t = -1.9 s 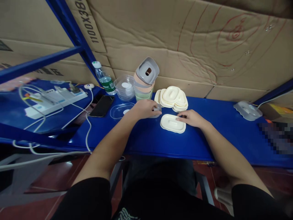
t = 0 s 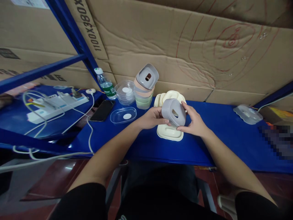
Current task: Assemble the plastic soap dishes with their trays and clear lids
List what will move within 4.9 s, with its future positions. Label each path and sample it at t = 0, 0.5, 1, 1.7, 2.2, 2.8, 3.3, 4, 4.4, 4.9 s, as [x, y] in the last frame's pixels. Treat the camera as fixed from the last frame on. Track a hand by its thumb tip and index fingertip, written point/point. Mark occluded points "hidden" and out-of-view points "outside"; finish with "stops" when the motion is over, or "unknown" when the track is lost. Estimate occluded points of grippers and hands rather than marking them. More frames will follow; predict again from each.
gray slotted soap tray: [174, 112] [172, 127] [169, 127] [169, 124] stops
clear plastic lid with sticker: [123, 116] [123, 116] [123, 116] [123, 116] [128, 120] [149, 118] [177, 110] [169, 122] stops
left hand: [171, 123]/[172, 118] [161, 134]/[168, 118] [160, 135]/[164, 122] [152, 121]/[152, 112] [152, 119]/[147, 115] [148, 100]/[149, 100] [166, 110]/[168, 99] [165, 116]/[167, 117] [163, 115]/[160, 119] [163, 116]/[160, 122]
right hand: [175, 129]/[183, 99] [175, 141]/[169, 118] [173, 141]/[167, 120] [172, 135]/[169, 119] [172, 135]/[168, 119] [172, 136]/[168, 117] [182, 126]/[185, 98] [174, 136]/[172, 110] [170, 135]/[170, 110] [174, 134]/[169, 113]

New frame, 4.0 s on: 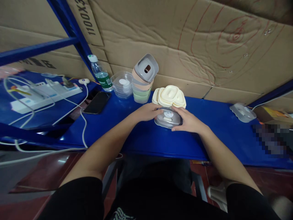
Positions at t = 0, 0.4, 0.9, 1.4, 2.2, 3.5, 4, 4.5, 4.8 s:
gray slotted soap tray: [168, 120] [168, 120] [167, 120] [168, 120] [185, 122] [226, 107] [230, 108] stops
clear plastic lid with sticker: [168, 116] [166, 116] [167, 117] [168, 118] [186, 121] [226, 106] [230, 107] stops
left hand: [163, 111]/[165, 112] [161, 110]/[158, 114] [161, 111]/[157, 117] [162, 111]/[155, 118] [167, 120]/[163, 121] [165, 125]/[163, 119] stops
right hand: [171, 131]/[170, 105] [168, 130]/[168, 106] [171, 129]/[167, 109] [174, 131]/[168, 108] [189, 129]/[185, 122] [207, 104]/[214, 98] [209, 103]/[213, 99] [180, 110]/[181, 99] [181, 110]/[180, 105]

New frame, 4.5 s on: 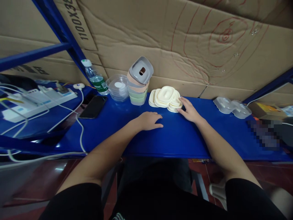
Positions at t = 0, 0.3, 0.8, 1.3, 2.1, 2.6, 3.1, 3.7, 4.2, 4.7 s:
cream soap dish base: [166, 94] [169, 98] [171, 100] [175, 101] [167, 121] [165, 121] [165, 121] [170, 121] [172, 122] [172, 122]
gray slotted soap tray: [141, 70] [141, 70] [141, 70] [141, 70] [142, 71] [141, 67] [137, 64] [149, 73] [175, 100] [172, 112]
left hand: [163, 126]/[161, 119] [163, 126]/[161, 119] [163, 125]/[162, 117] [162, 121]/[162, 106] [141, 88]/[136, 76] [140, 85]/[135, 86] [141, 86]/[140, 89] [150, 96]/[146, 94] [164, 113]/[163, 113] [163, 113]/[161, 117]
right hand: [177, 110]/[177, 99] [177, 110]/[176, 105] [175, 110]/[174, 102] [175, 112]/[174, 110] [164, 130]/[161, 123] [163, 130]/[161, 123] [164, 130]/[160, 123] [167, 123]/[164, 109] [179, 107]/[184, 90] [178, 107]/[183, 109]

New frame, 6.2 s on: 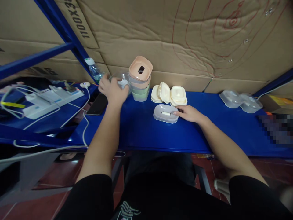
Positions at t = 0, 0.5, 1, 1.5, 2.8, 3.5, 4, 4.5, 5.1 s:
gray slotted soap tray: [166, 114] [166, 113] [166, 113] [166, 114] [161, 115] [161, 115] [164, 114] [174, 119] [214, 105]
clear plastic lid with sticker: [120, 82] [121, 81] [119, 82] hidden [162, 112] [162, 112] [164, 111] [175, 116] [214, 104]
left hand: [128, 85]/[123, 83] [127, 85]/[124, 88] [123, 82]/[121, 83] unknown
right hand: [173, 113]/[174, 113] [173, 113]/[174, 113] [173, 114]/[174, 113] [174, 112]/[175, 108] [169, 123]/[169, 109] [168, 123]/[167, 106] [168, 124]/[167, 104] [177, 126]/[172, 115] [213, 104]/[217, 97]

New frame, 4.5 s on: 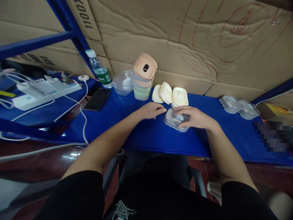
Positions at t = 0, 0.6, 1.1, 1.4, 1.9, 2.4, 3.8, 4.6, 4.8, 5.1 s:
gray slotted soap tray: [177, 120] [215, 110] [219, 105] [219, 103] stops
clear plastic lid with sticker: [177, 118] [215, 108] [219, 103] stops
cream soap dish base: [179, 95] [179, 95] [179, 95] [179, 95] [180, 97] [164, 108] [162, 112] [164, 114] stops
pink slotted soap tray: [146, 67] [146, 67] [146, 67] [146, 67] [146, 67] [146, 67] [144, 60] [177, 94] [174, 102] [168, 105]
left hand: [166, 110]/[164, 112] [166, 116]/[165, 111] [164, 117]/[163, 110] [164, 117]/[164, 110] [164, 117]/[164, 110] [152, 99]/[152, 101] [145, 81]/[142, 78] [165, 103]/[161, 103] [165, 106]/[163, 111] [161, 100]/[160, 111]
right hand: [178, 128]/[173, 116] [213, 108]/[217, 102] [213, 104]/[218, 102] [205, 100]/[209, 96] [181, 107]/[182, 102] [176, 115]/[173, 114] [174, 119]/[168, 115] [180, 108]/[191, 88] [177, 112]/[191, 88] [174, 116]/[177, 93]

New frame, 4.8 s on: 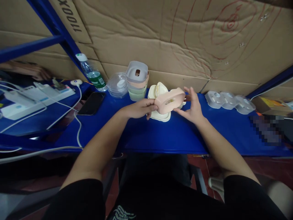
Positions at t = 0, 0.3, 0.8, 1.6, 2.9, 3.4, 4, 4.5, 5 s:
pink slotted soap tray: [170, 101] [164, 105] [160, 111] [161, 113] stops
clear plastic lid with sticker: [118, 84] [118, 84] [118, 84] [118, 84] [118, 84] [119, 82] [110, 73] [163, 101] [163, 111]
left hand: [161, 106]/[158, 111] [156, 100]/[156, 111] [148, 106]/[143, 114] [155, 108]/[146, 116] [157, 110]/[148, 117] [124, 80]/[119, 80] [114, 76]/[112, 76] [146, 83]/[150, 90] [160, 105]/[158, 102]
right hand: [173, 111]/[185, 86] [170, 116]/[172, 92] [166, 121]/[165, 103] [168, 125]/[165, 105] [178, 106]/[178, 98] [176, 108]/[177, 100] [175, 109]/[176, 100] [171, 117]/[177, 89] [169, 122]/[168, 102]

